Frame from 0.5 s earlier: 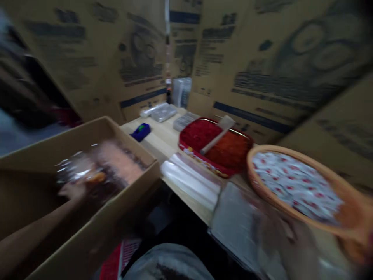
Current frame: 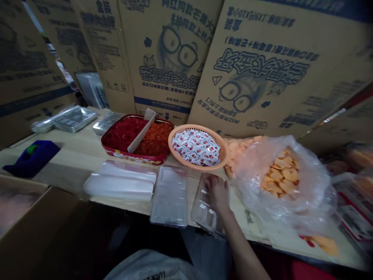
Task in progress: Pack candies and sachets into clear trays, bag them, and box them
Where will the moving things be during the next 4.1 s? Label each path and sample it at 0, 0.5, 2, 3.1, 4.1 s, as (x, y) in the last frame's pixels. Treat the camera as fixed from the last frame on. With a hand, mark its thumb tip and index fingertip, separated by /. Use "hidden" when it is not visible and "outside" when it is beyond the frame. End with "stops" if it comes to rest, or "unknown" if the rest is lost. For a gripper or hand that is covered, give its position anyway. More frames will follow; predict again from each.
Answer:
clear plastic compartment tray: (208, 205) (205, 204) (201, 204) (201, 205) (186, 207)
orange mango-shaped candy: hidden hidden (290, 180) (225, 188) (187, 177)
right hand: (208, 180)/(208, 177) (212, 181)/(208, 177) (284, 178)/(283, 174) (292, 172)/(295, 172) (201, 163)/(198, 163)

